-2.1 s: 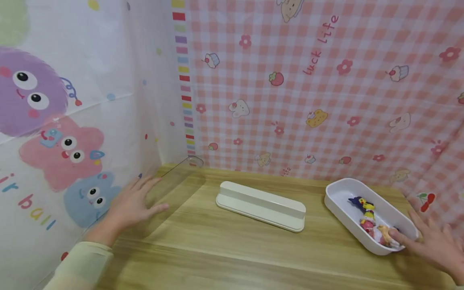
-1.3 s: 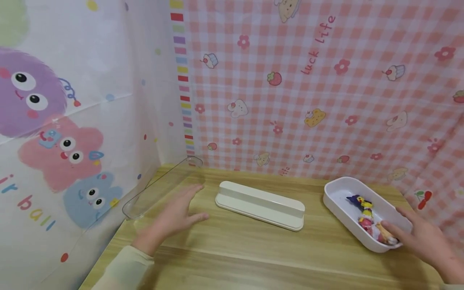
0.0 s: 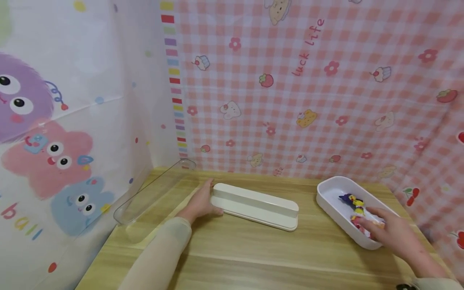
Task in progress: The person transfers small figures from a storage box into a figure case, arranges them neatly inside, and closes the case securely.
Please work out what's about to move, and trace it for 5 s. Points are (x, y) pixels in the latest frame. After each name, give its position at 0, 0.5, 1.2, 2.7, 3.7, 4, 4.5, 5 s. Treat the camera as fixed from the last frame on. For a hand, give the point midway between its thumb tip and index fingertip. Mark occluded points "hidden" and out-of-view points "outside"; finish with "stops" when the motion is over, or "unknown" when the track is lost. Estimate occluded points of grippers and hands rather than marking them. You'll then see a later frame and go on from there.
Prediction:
pink figure with round white cap: hidden hidden hidden (357, 217) (353, 218) (356, 216) (360, 204) (347, 189)
left hand: (218, 192) (220, 194) (220, 200) (218, 201) stops
right hand: (354, 210) (350, 211) (353, 214) (349, 212) (346, 215) (347, 215) (355, 199) (341, 184)

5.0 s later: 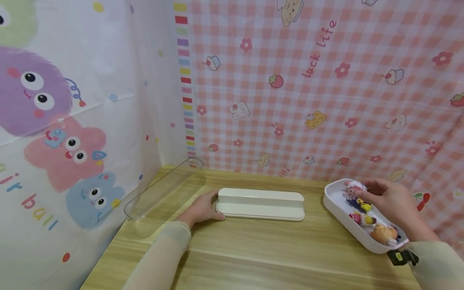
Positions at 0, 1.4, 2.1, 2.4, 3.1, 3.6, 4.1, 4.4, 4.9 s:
pink figure with round white cap: (355, 191) (320, 179) (303, 176) (293, 175) (265, 184) (247, 187) (235, 193) (232, 198) (230, 202)
right hand: (349, 186) (316, 176) (300, 172) (290, 173) (261, 180) (244, 184) (233, 191) (228, 195) (226, 199)

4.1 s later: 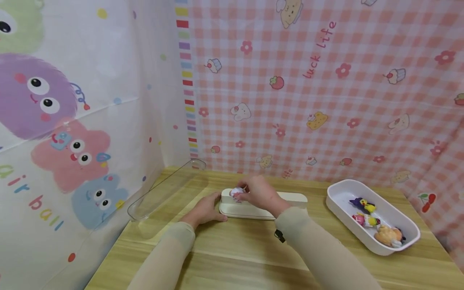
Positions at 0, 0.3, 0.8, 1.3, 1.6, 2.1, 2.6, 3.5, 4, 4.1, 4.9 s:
pink figure with round white cap: (237, 194) (234, 199) (231, 203) stops
right hand: (235, 192) (230, 196) (228, 200) (228, 201) (229, 201) (228, 199) (229, 198) (236, 198) (250, 197) (252, 196) (278, 196)

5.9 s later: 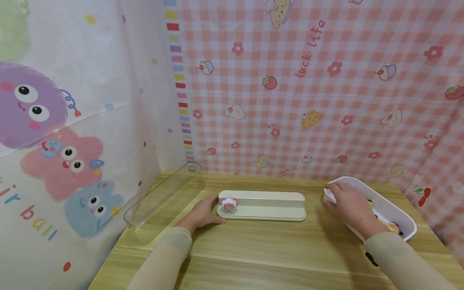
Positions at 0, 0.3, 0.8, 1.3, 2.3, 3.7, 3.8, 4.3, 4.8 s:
bright pink, white and yellow figure: (361, 217) (361, 217) (361, 217) (355, 213) (358, 209) (366, 211) (366, 211) (366, 208) (368, 205)
right hand: (319, 192) (337, 189) (345, 206) (346, 209) (350, 210) (363, 205) (363, 205) (366, 202) (370, 198)

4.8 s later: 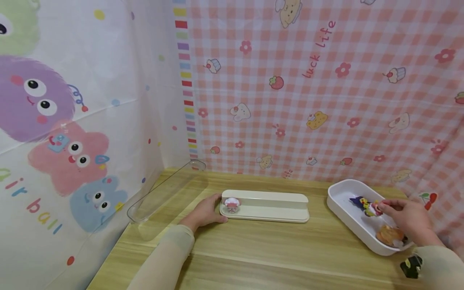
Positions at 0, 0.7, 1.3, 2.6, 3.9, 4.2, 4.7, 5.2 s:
bright pink, white and yellow figure: (374, 209) (374, 205) (369, 203) (359, 201) (353, 201) (351, 201) stops
right hand: (375, 202) (376, 197) (370, 195) (359, 194) (353, 194) (350, 194) stops

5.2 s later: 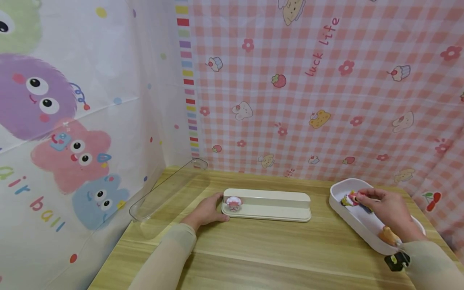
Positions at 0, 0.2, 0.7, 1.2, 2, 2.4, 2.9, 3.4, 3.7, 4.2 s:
bright pink, white and yellow figure: (350, 199) (349, 199) (345, 200) (337, 200) (322, 201) (311, 202) (300, 202) (289, 202) (282, 201) (266, 202)
right hand: (351, 192) (349, 193) (345, 193) (336, 193) (320, 194) (309, 195) (298, 196) (288, 194) (281, 195) (263, 196)

